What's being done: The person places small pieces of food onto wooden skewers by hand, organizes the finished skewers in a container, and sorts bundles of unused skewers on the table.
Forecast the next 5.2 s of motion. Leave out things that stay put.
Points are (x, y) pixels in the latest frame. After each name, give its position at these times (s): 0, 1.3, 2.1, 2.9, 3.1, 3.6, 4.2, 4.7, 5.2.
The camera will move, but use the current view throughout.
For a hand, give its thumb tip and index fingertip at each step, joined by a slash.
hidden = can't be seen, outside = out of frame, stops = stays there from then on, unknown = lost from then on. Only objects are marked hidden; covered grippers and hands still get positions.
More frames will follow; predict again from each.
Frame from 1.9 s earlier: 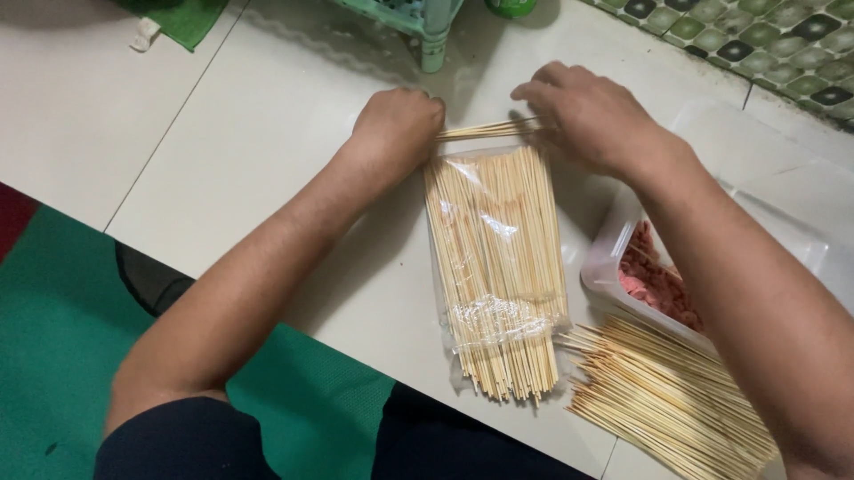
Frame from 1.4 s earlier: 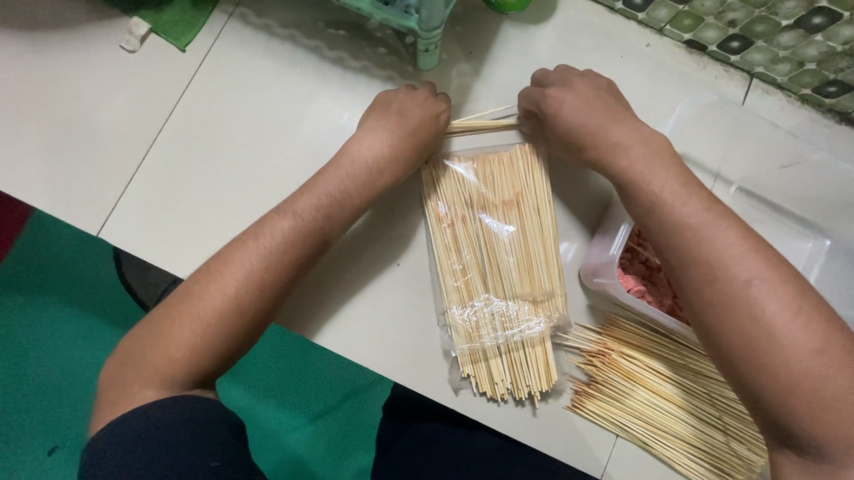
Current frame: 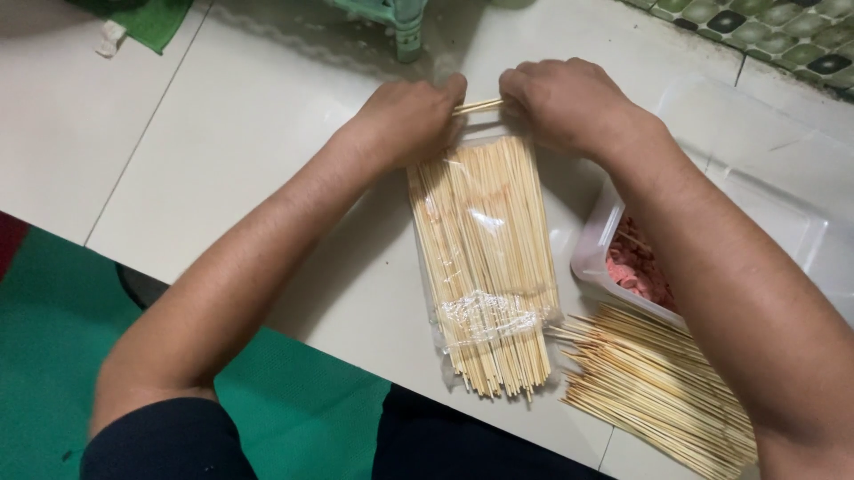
small bunch of wooden skewers: (478, 105) outside outside outside outside (794, 131) (799, 231) (814, 248) outside
single wooden skewer: hidden (810, 315) (810, 315) (810, 315) (810, 315) (722, 279) (734, 289) (849, 292) outside
left hand: (452, 115)/(444, 111) outside outside outside outside (777, 157)/(776, 200) (768, 258)/(728, 260) (778, 273)/(739, 264) outside
right hand: (509, 107)/(525, 106) outside outside outside outside (755, 305)/(743, 300) (765, 320)/(759, 315) outside outside

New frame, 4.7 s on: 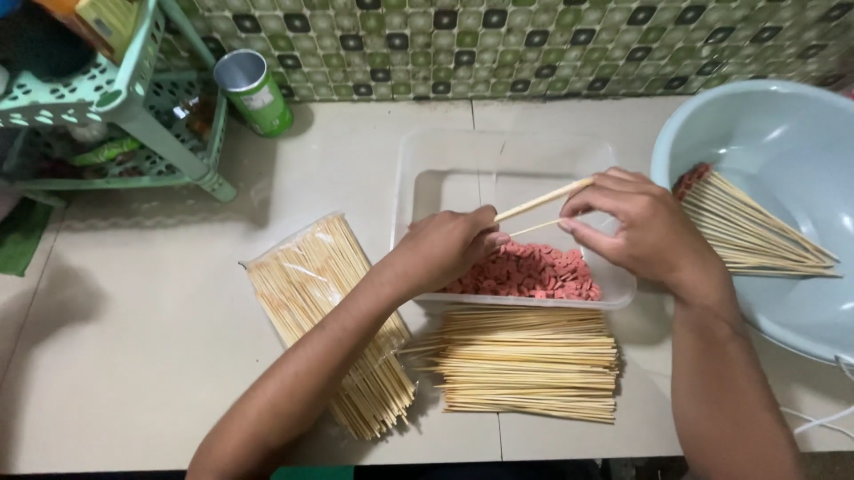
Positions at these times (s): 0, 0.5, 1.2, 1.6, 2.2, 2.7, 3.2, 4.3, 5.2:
small bunch of wooden skewers: (514, 211) (553, 186) (567, 127) (540, 143) (540, 181) (521, 203) (538, 188) (547, 176) (546, 176)
single wooden skewer: (520, 232) (596, 173) (592, 89) (569, 122) hidden hidden hidden hidden hidden
small pink sausage slice: hidden hidden hidden hidden hidden hidden hidden (479, 132) (488, 147)
left hand: (502, 237)/(485, 242) (543, 216)/(531, 245) (575, 186)/(588, 221) (537, 193)/(553, 227) (439, 225)/(475, 210) (457, 237)/(459, 216) (484, 223)/(478, 224) (471, 133)/(486, 125) (470, 133)/(482, 126)
right hand: (563, 223)/(567, 218) (632, 153)/(587, 107) (628, 155)/(566, 130) (583, 146)/(528, 154) (544, 195)/(533, 215) (533, 217)/(523, 222) (545, 210)/(535, 208) (549, 202)/(548, 193) (548, 200)/(548, 192)

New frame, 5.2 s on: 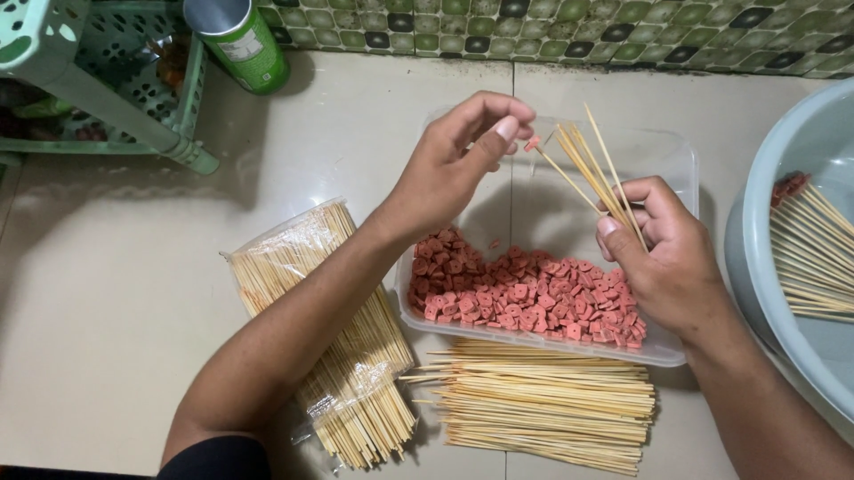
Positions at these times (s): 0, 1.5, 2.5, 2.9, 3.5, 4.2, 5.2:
small bunch of wooden skewers: (603, 191) (533, 155) (533, 159) (519, 161) (508, 165) (505, 172) (547, 186)
single wooden skewer: (582, 193) (495, 179) (494, 180) (493, 179) (480, 179) hidden (538, 167)
small pink sausage slice: (531, 143) (441, 158) (446, 164) (442, 168) (441, 171) (440, 162) (440, 162)
left hand: (514, 132)/(530, 123) (575, 338)/(548, 327) (578, 336)/(540, 322) (566, 336)/(542, 328) (566, 333)/(540, 326) (561, 330)/(549, 325) (494, 252)/(524, 239)
right hand: (601, 222)/(602, 211) (546, 167)/(544, 186) (543, 173)/(546, 184) (527, 170)/(537, 182) (522, 181)/(528, 191) (513, 185)/(511, 195) (560, 207)/(555, 219)

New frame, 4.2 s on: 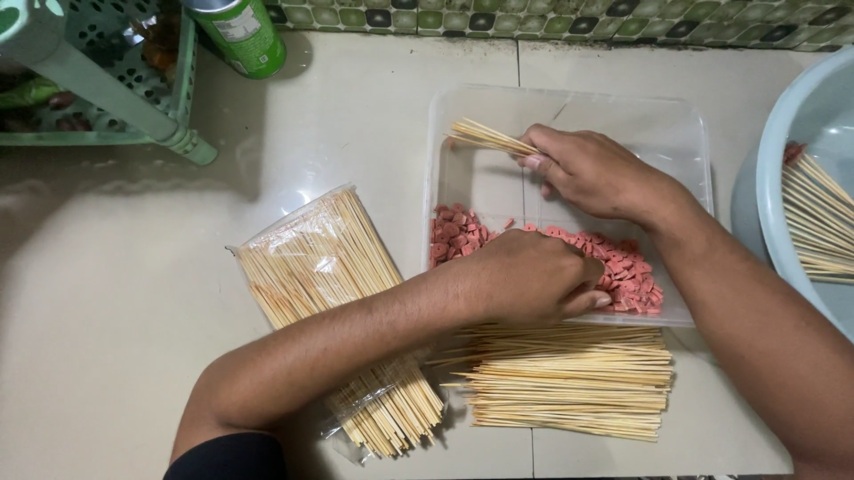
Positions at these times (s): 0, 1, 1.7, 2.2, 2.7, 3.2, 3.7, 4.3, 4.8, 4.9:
small bunch of wooden skewers: (523, 149) (567, 161) (551, 172) (551, 171) (624, 111) (623, 117) (619, 124) stops
single wooden skewer: hidden hidden hidden hidden hidden (587, 116) (585, 123) (588, 127) (591, 129) (587, 135)
small pink sausage slice: hidden hidden hidden hidden (560, 144) (526, 64) (531, 74) (542, 81) (534, 86) (525, 94)
left hand: (593, 301)/(576, 298) (512, 231)/(540, 217) (505, 223)/(517, 216) (516, 226)/(528, 216) (564, 154)/(562, 147) (538, 72)/(537, 38) (543, 82)/(548, 48) (556, 92)/(560, 50) (539, 75)/(542, 76) (530, 74)/(532, 72)
right hand: (532, 161)/(528, 172) (581, 181)/(576, 193) (574, 190)/(569, 201) (573, 188)/(564, 195) (620, 137)/(603, 127) (616, 146)/(620, 137) (612, 149)/(616, 139) (613, 148)/(615, 141) (620, 140)/(615, 141) (622, 136)/(606, 136)

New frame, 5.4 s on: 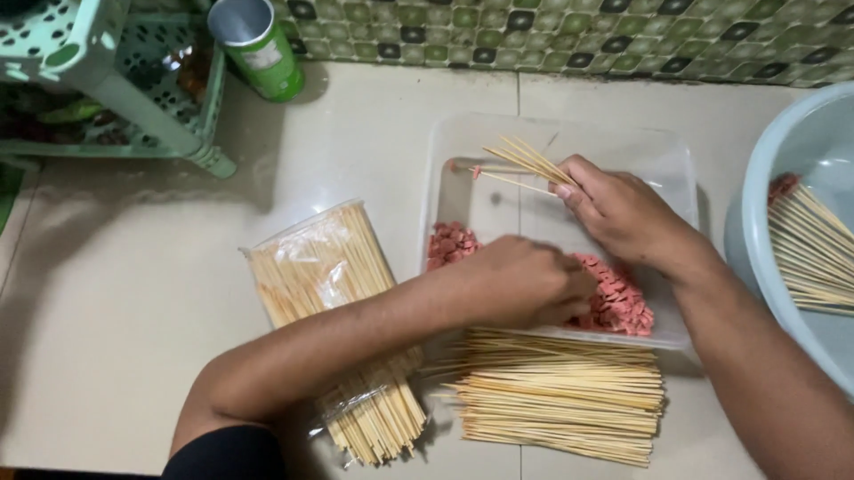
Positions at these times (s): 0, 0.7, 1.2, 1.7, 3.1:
small bunch of wooden skewers: (552, 172) (511, 165) (514, 151) (497, 168) (558, 222)
single wooden skewer: (536, 188) (504, 184) (510, 188) hidden (524, 173)
small pink sausage slice: (476, 172) (442, 180) (440, 178) (441, 171) (441, 171)
left hand: (576, 311)/(565, 301) (561, 298)/(556, 294) (555, 299)/(553, 291) (555, 297)/(552, 291) (507, 240)/(519, 237)
right hand: (564, 191)/(563, 196) (522, 176)/(524, 183) (527, 165)/(525, 173) (505, 179)/(502, 195) (577, 245)/(579, 253)

